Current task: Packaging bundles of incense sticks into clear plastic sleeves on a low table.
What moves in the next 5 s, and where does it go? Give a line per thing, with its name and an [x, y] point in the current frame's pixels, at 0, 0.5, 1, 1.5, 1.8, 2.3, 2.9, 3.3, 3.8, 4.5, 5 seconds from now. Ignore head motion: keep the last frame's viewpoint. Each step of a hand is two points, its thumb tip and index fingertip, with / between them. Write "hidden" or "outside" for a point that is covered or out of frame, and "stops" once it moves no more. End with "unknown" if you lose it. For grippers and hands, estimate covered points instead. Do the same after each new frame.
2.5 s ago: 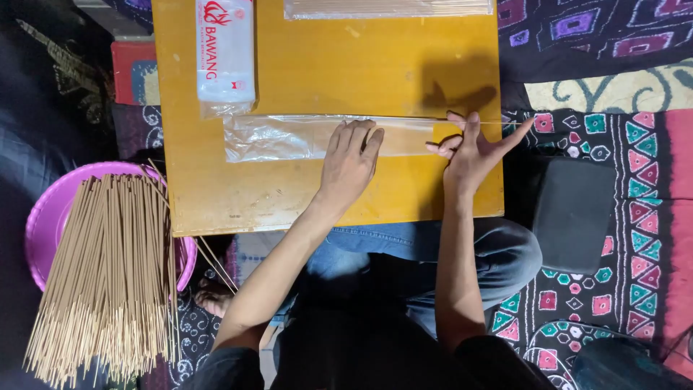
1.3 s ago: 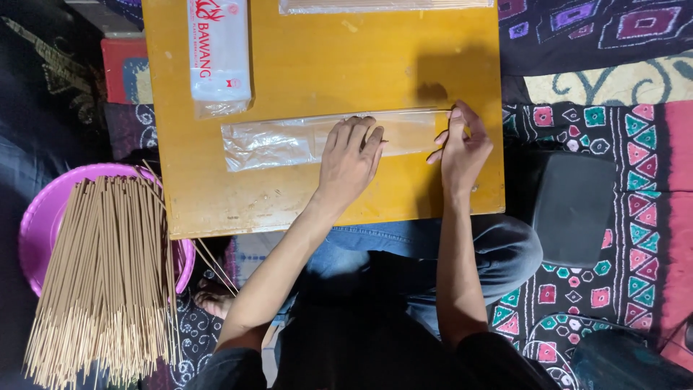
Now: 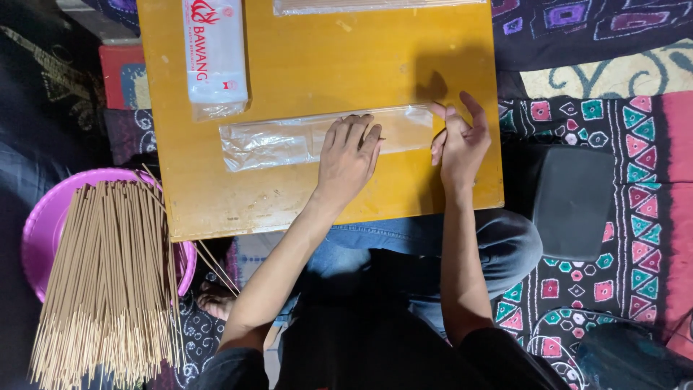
clear plastic sleeve: [326, 138] [326, 138] [329, 137] [333, 132] [342, 126] [339, 125] [341, 123] [344, 122] [344, 120] stops
incense stick: [331, 115] [332, 114] [333, 113] [337, 108] [346, 101] [343, 101] [344, 99] [346, 99] [346, 97] stops
left hand: [382, 136]/[378, 125] [383, 138]/[380, 127] [384, 137]/[382, 126] [379, 128]/[380, 118] [344, 119]/[338, 114] [340, 121]/[333, 108] [342, 119]/[328, 95] [345, 120]/[331, 94] [345, 119]/[331, 90] [347, 119]/[343, 93] [347, 111]/[332, 80]
right hand: [454, 110]/[463, 96] [457, 109]/[465, 98] [452, 112]/[460, 98] [456, 111]/[460, 101] [375, 118]/[374, 111] [361, 118]/[359, 110] [364, 114]/[360, 98] [367, 113]/[362, 97] [369, 114]/[363, 93] [369, 111]/[369, 85] [365, 111]/[375, 79]

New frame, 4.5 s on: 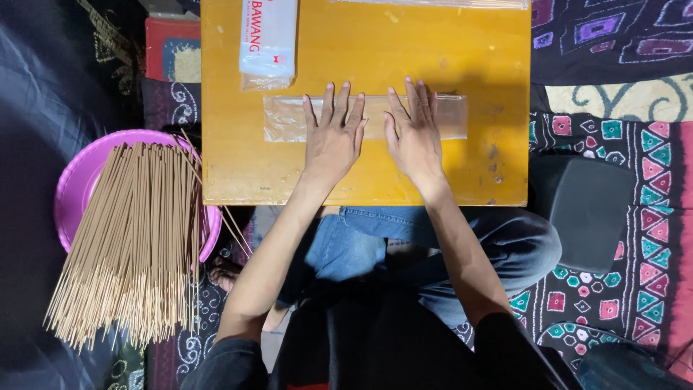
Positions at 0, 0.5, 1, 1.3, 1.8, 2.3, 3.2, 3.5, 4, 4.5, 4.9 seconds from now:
left hand: [364, 120]/[363, 95] [367, 112]/[356, 81] [350, 115]/[334, 96] [348, 119]/[330, 103] [355, 117]/[332, 97] [359, 125]/[340, 95] [359, 123]/[341, 92] [347, 120]/[333, 82] [308, 118]/[337, 123] [264, 151]/[256, 138] [225, 253]/[218, 263]
right hand: [387, 114]/[389, 90] [383, 114]/[396, 84] [381, 118]/[380, 105] [379, 119]/[379, 105] [383, 113]/[392, 101] [377, 120]/[391, 90] [358, 124]/[355, 95] [363, 111]/[336, 84] [316, 142]/[312, 114] [303, 155]/[294, 149] [246, 247]/[246, 234]

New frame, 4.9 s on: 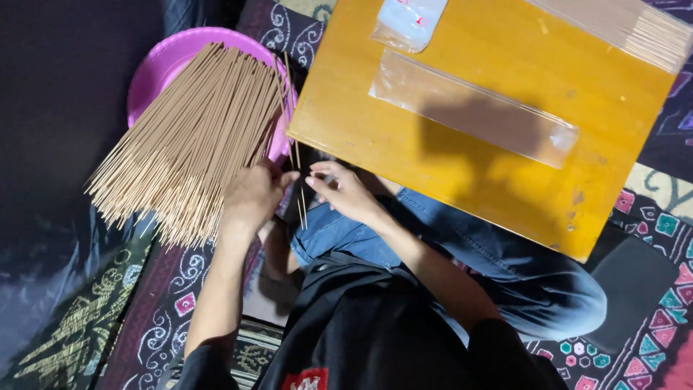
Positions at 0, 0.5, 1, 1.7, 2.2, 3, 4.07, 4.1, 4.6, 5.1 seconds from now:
clear plastic sleeve: [473, 109] [473, 109] [473, 109] [473, 109] [473, 109] [473, 109] [464, 101] [464, 98] [465, 101] [453, 90]
incense stick: [296, 141] [279, 149] [204, 139] [203, 149] [202, 157] [343, 138] [588, 126] [593, 122] outside outside
incense stick: [289, 143] [271, 140] [209, 118] hidden hidden hidden hidden hidden hidden hidden
left hand: [294, 179]/[279, 186] [276, 209]/[277, 206] [218, 204]/[220, 197] [127, 199]/[127, 205] [149, 176]/[134, 142] [295, 118]/[297, 109] [548, 98]/[536, 105] [556, 99]/[543, 105] [581, 106]/[580, 100] [582, 108]/[577, 101]
right hand: [312, 183]/[313, 171] [278, 188]/[276, 174] [221, 176]/[222, 164] [165, 198]/[174, 189] [197, 203]/[202, 191] [382, 159]/[369, 147] [558, 129]/[560, 115] [564, 128]/[566, 116] [688, 148]/[675, 148] outside/[680, 161]

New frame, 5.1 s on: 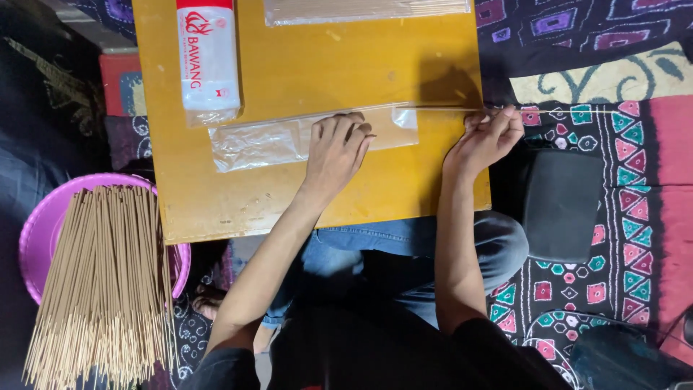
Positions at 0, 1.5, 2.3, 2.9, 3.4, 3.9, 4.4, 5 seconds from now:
incense stick: [515, 110] [519, 118] [489, 98] [470, 95] [420, 103] [411, 103] [399, 102] [390, 107]
right hand: [512, 107]/[505, 113] [517, 115]/[517, 117] [483, 98]/[494, 98] [461, 94]/[526, 90] [445, 102]/[445, 101] [423, 106]/[419, 101] [447, 101]/[442, 92] [475, 102]/[490, 82]

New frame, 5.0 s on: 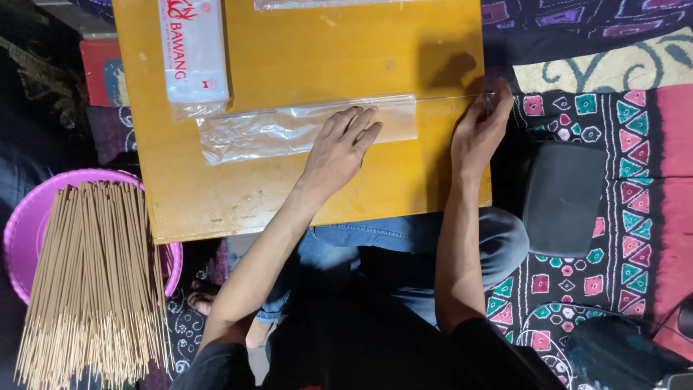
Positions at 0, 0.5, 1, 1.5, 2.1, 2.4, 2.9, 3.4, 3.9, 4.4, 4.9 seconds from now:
incense stick: [392, 102] [384, 103] [389, 100] [381, 102] [375, 101] [372, 102] [352, 106] [321, 111] [316, 106] [311, 105] [310, 109]
left hand: [366, 130]/[379, 125] [399, 135]/[403, 115] [398, 133]/[403, 113] [403, 126]/[408, 115] [398, 134]/[403, 116] [399, 134]/[404, 115] [406, 129]/[411, 120] [409, 130]/[413, 122] [391, 124]/[396, 115] [383, 128]/[387, 118] [320, 129]/[314, 120]
right hand: [481, 99]/[497, 77] [477, 114]/[498, 87] [448, 116]/[462, 92] [437, 110]/[441, 89] [446, 110]/[457, 84] [442, 111]/[456, 81] [451, 106]/[453, 82] [422, 117]/[434, 86] [425, 113]/[433, 84] [419, 110]/[427, 83] [368, 135]/[351, 128]

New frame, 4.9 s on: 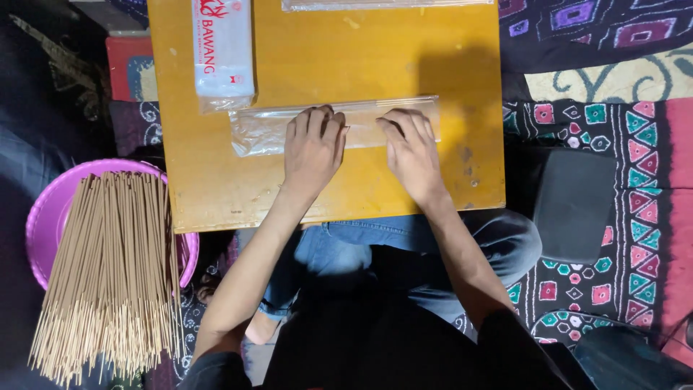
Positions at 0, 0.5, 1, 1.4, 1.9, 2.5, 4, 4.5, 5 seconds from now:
left hand: [347, 124]/[341, 115] [302, 121]/[293, 115] [308, 126]/[291, 116] [320, 131]/[313, 107] [323, 134]/[314, 104] [321, 132]/[314, 101] [333, 136]/[331, 116] [313, 124]/[311, 111] [313, 123]/[315, 111]
right hand: [392, 132]/[377, 124] [358, 126]/[344, 117] [370, 122]/[353, 112] [356, 125]/[355, 101] [353, 128]/[358, 99] [349, 126]/[357, 96] [350, 128]/[353, 99] [353, 127]/[354, 97] [351, 122]/[358, 106]

